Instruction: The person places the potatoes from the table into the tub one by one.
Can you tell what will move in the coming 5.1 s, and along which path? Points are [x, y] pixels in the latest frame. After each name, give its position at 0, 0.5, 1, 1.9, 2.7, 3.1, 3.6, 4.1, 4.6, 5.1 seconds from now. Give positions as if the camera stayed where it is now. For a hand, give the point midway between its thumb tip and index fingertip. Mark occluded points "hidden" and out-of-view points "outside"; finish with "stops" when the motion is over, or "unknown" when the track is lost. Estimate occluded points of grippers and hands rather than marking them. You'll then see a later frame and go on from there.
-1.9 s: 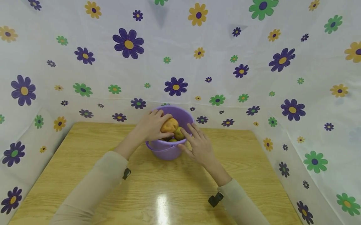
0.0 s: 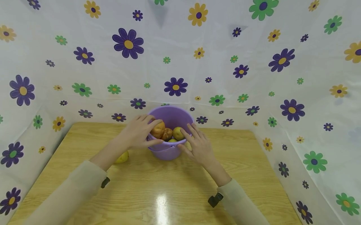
left hand: [164, 131] [153, 132] [142, 137] [132, 146] [126, 152] [124, 153] [123, 154] [124, 154] [124, 154] [124, 150]

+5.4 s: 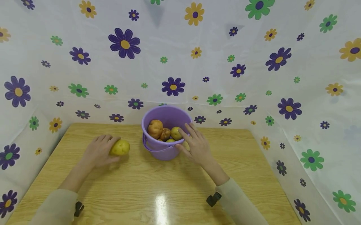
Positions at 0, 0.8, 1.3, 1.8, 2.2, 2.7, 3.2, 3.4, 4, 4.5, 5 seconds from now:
yellow potato: [120, 148] [124, 141] [126, 135] [129, 130] [133, 127] [140, 127] [146, 126] [149, 126] [156, 124] [159, 125] [163, 124]
left hand: [123, 146] [128, 140] [129, 134] [131, 129] [136, 127] [144, 127] [149, 126] [152, 127] [159, 123] [162, 124] [166, 123]

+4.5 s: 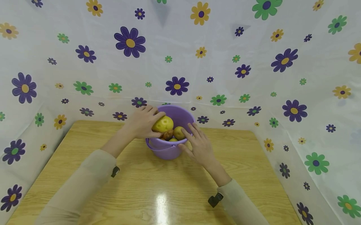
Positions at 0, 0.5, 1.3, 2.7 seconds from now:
yellow potato: [162, 124] [166, 124] [169, 126] [166, 133]

